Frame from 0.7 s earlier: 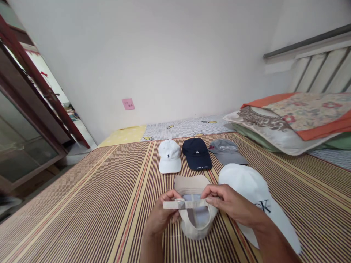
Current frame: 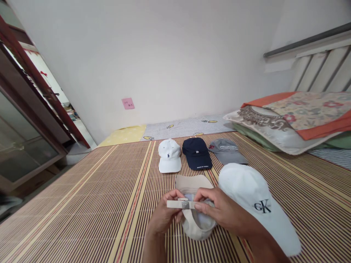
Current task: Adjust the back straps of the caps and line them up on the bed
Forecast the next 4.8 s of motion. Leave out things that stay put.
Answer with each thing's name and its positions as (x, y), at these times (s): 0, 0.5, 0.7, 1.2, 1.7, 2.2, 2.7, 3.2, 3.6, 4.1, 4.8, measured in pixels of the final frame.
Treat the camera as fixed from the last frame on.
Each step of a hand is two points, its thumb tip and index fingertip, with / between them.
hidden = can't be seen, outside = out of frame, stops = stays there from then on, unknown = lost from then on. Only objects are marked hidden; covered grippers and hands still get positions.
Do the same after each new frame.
left hand: (185, 203)/(183, 204) (190, 204)/(186, 205) (190, 203)/(187, 206) (180, 190)/(188, 204) (170, 197)/(190, 205) (187, 203)/(188, 204) (190, 204)/(188, 203) (189, 204)/(186, 204) (185, 196)/(189, 199) (189, 207)/(187, 204) (189, 199)/(189, 209)
right hand: (194, 204)/(198, 211) (195, 205)/(200, 212) (195, 205)/(200, 212) (195, 205)/(199, 210) (194, 206)/(199, 212) (196, 206)/(200, 211) (194, 204)/(200, 210) (191, 206)/(198, 212) (192, 206)/(198, 213) (196, 201)/(201, 210) (193, 199)/(192, 199)

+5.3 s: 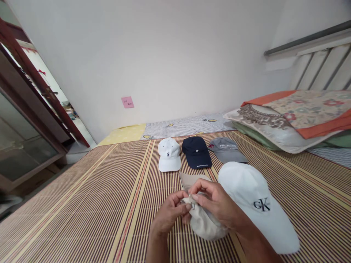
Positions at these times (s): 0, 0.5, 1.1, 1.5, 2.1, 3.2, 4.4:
left hand: (193, 204)/(191, 205) (195, 208)/(191, 202) (194, 204)/(187, 200) (193, 203)/(187, 201) (193, 200)/(187, 200) (192, 195)/(189, 198) (194, 201)/(190, 190)
right hand: (194, 196)/(193, 198) (200, 199)/(196, 200) (197, 198)/(195, 199) (197, 194)/(195, 195) (198, 196)/(195, 200) (202, 198)/(197, 204) (198, 195)/(195, 196)

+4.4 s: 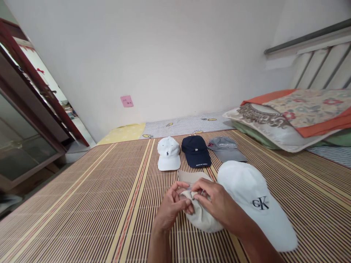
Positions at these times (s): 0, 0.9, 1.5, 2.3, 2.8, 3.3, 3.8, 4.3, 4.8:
left hand: (192, 200)/(189, 189) (195, 199)/(190, 191) (194, 199)/(191, 191) (193, 199)/(190, 193) (193, 199)/(191, 193) (192, 197)/(189, 191) (189, 193)/(186, 191) (187, 190)/(187, 191) (186, 190)/(189, 191)
right hand: (197, 194)/(193, 195) (199, 193)/(195, 199) (200, 195)/(197, 199) (195, 200)/(191, 196) (194, 200)/(195, 197) (192, 197)/(192, 197) (196, 196)/(190, 191) (197, 184)/(193, 185) (196, 199)/(197, 199)

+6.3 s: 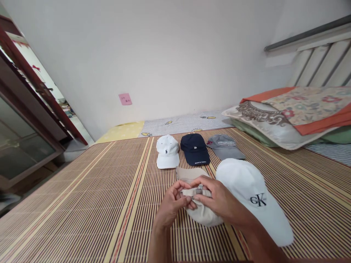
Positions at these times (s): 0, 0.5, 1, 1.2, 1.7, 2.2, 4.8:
beige baseball cap: (199, 202) (196, 198) (189, 195) (187, 195) (187, 195) (185, 194) outside
left hand: (193, 197)/(190, 189) (184, 187)/(182, 186) (168, 184)/(167, 182) (164, 183)/(162, 182) (166, 183)/(163, 183) (169, 185)/(166, 188) outside
right hand: (199, 197)/(190, 190) (201, 198)/(194, 193) (199, 199)/(195, 194) (198, 189)/(194, 193) (202, 180)/(193, 190) (203, 184)/(198, 185) unknown

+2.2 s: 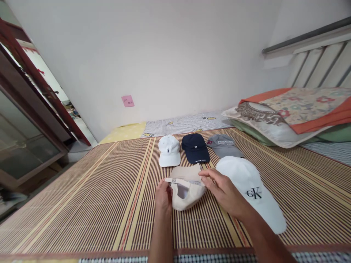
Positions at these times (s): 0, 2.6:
beige baseball cap: (186, 188) outside
left hand: (171, 181)/(168, 183) outside

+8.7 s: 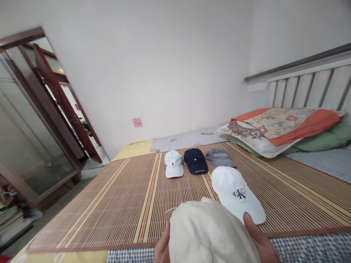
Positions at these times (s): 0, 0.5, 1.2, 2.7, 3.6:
beige baseball cap: (211, 235) (209, 231) (209, 232) (209, 234) (197, 208)
left hand: (170, 237)/(167, 222) (171, 221)/(180, 211) (176, 217)/(192, 213) (176, 236)/(182, 221) (177, 197)/(177, 187)
right hand: (238, 214)/(211, 210) (232, 203)/(212, 200) (223, 208)/(211, 207) (226, 216)/(212, 214) (211, 189)/(207, 189)

